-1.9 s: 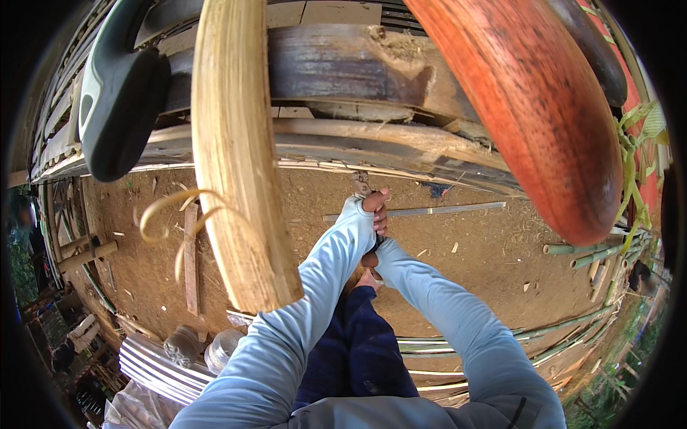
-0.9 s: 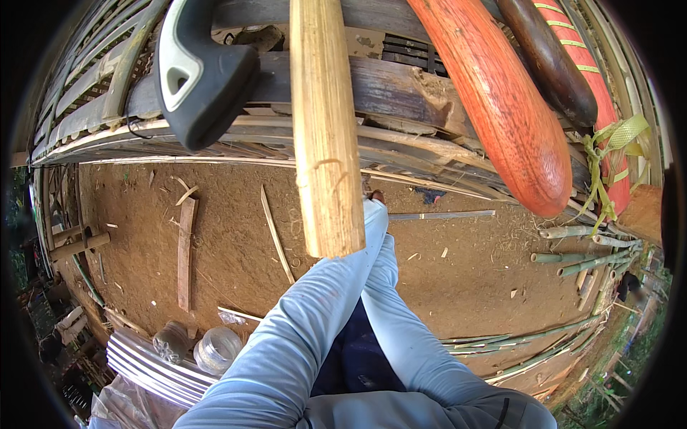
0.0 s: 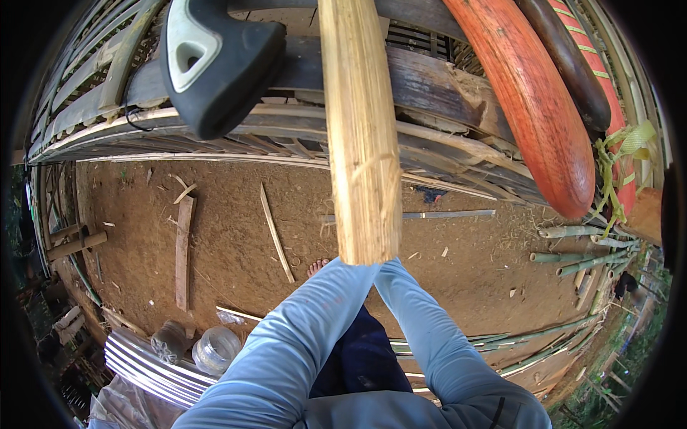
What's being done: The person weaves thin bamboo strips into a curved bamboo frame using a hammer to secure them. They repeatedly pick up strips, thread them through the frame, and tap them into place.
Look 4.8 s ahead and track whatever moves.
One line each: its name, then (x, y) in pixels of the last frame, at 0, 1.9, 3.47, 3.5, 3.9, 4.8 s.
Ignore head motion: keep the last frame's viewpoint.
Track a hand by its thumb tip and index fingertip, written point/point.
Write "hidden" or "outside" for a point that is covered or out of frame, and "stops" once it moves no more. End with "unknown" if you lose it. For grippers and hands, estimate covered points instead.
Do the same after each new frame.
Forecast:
claw hammer with black grip: hidden (364, 269) (326, 371) (327, 371) (335, 372) (322, 366)
left hand: (386, 189)/(380, 205) (351, 257)/(361, 265) (307, 356)/(313, 360) (307, 357)/(313, 360) (319, 359)/(324, 361) (322, 364)/(322, 367)
right hand: (364, 226)/(359, 223) (358, 304)/(357, 309) (506, 177)/(520, 154) (505, 174)/(519, 150) (508, 176)/(523, 148) (510, 173)/(528, 139)

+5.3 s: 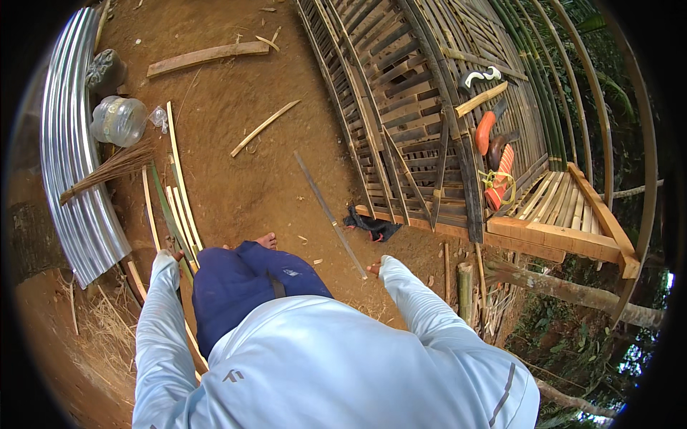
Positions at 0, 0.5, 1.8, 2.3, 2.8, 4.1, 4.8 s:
claw hammer with black grip: (178, 255) (185, 278) (182, 387) (192, 383) (164, 377) (205, 382) (204, 378)
left hand: (181, 253)/(174, 255) (187, 276)/(186, 276) (191, 391)/(184, 376) (185, 378)/(173, 362) (170, 377)/(171, 370) (206, 377)/(207, 374) (208, 375)/(210, 372)
right hand: (365, 269)/(375, 262) (324, 229)/(334, 217) (183, 396)/(181, 389) (188, 410)/(185, 404) (187, 380)/(184, 379) (211, 387)/(205, 368) (230, 379)/(238, 377)

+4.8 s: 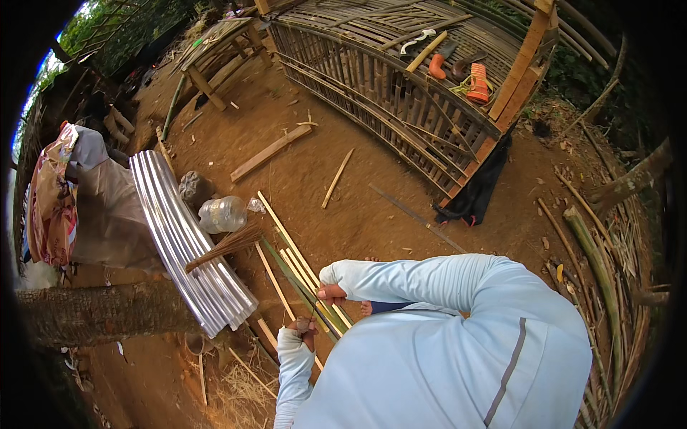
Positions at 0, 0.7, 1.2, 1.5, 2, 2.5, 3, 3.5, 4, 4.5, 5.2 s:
claw hammer with black grip: (306, 327) (309, 328) (302, 327) (300, 327) (295, 317) (309, 320) (324, 318) (329, 321) (327, 319) (312, 292) (285, 167)
left hand: (309, 322)/(311, 321) (315, 323)/(319, 321) (310, 319)/(311, 317) (311, 316)/(311, 314) (309, 309)/(311, 307) (323, 315)/(325, 315) (336, 319)/(334, 320) (339, 318)/(340, 318) (337, 316)/(339, 315) (317, 294)/(321, 296) (292, 169)/(293, 174)
right hand: (317, 294)/(329, 300) (325, 307)/(330, 304) (316, 312)/(318, 309) (315, 310)/(318, 314) (313, 306)/(314, 300) (330, 319)/(330, 311) (340, 322)/(343, 316) (345, 318)/(347, 311) (341, 315)/(345, 313) (328, 280)/(337, 282) (336, 146)/(339, 146)

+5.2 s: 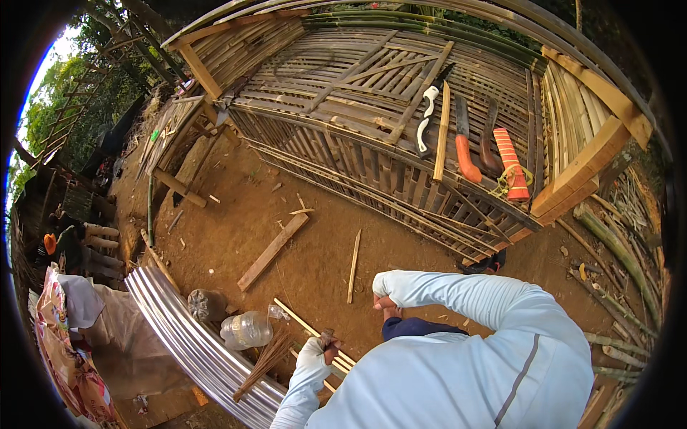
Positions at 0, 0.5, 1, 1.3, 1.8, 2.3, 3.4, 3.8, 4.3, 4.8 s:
claw hammer with black grip: (328, 341) (331, 279) (289, 218) (270, 190) (269, 171) (266, 177) (326, 95) (327, 87) (325, 91) (320, 95)
left hand: (338, 344)/(339, 345) (334, 292)/(335, 291) (265, 224)/(264, 221) (269, 195)/(271, 196) (274, 165)/(276, 163) (268, 171)/(272, 174) (323, 106)/(326, 93) (318, 97)/(323, 95) (319, 100)/(323, 99) (321, 215)/(326, 210)
right hand: (379, 307)/(380, 302) (385, 265)/(382, 263) (313, 221)/(311, 220) (322, 201)/(323, 199) (359, 123)/(359, 124) (379, 138)/(380, 137) (356, 259)/(366, 262) (350, 289)/(372, 294) (358, 290)/(373, 295) (313, 296)/(315, 299)

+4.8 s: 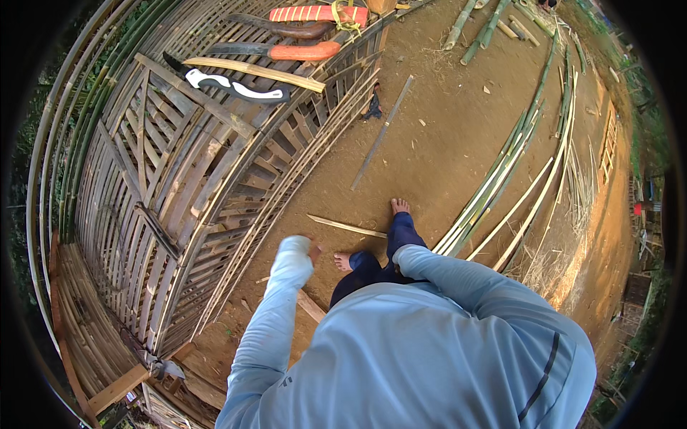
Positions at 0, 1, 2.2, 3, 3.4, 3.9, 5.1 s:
short pointed bamboo strip: (347, 226) (347, 226) (347, 226) (328, 224) (320, 220) (324, 165) (274, 173)
left hand: (315, 250)/(308, 243) (379, 275)/(374, 279) (346, 323)/(341, 327) (227, 185)/(207, 186) (226, 186)/(209, 188) (229, 183)/(209, 188) (230, 218)/(209, 182)
right hand: (397, 268)/(399, 267) (394, 271)/(395, 268) (391, 284)/(390, 282) (349, 226)/(350, 227) (349, 225)/(348, 222) (339, 194)/(345, 190) (257, 174)/(256, 178)

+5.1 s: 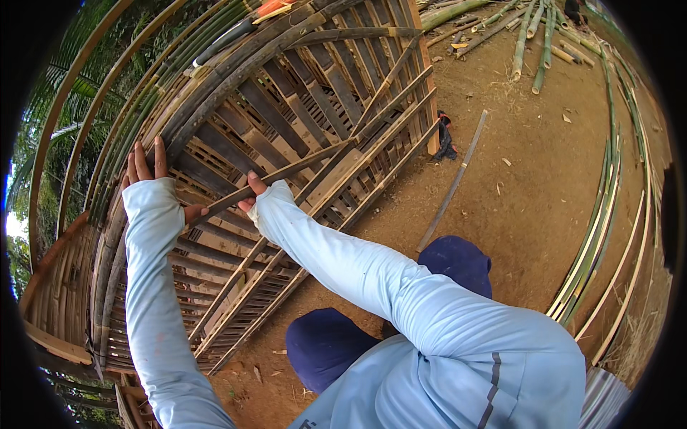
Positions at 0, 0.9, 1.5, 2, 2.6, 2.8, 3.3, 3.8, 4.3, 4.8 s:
short pointed bamboo strip: (277, 176) (272, 174) (273, 171) (274, 168) (277, 164) (269, 178) (271, 178) (263, 172) (261, 176) (264, 171)
left hand: (190, 214)/(155, 134) (192, 220)/(194, 198) (199, 209)/(198, 194) (204, 208)/(199, 192) (209, 211)/(204, 193) (207, 215)/(201, 199) (204, 216)/(199, 200) (189, 241)/(167, 246) (189, 224)/(200, 229) (188, 228)/(194, 227)
right hand: (252, 173)/(256, 183) (253, 167)/(248, 181) (313, 180)/(321, 175) (341, 154)/(340, 140) (345, 152)/(347, 138) (342, 154)/(343, 138) (339, 157)/(340, 141) (343, 150)/(345, 139) (344, 149)/(345, 135) (352, 145)/(353, 134)

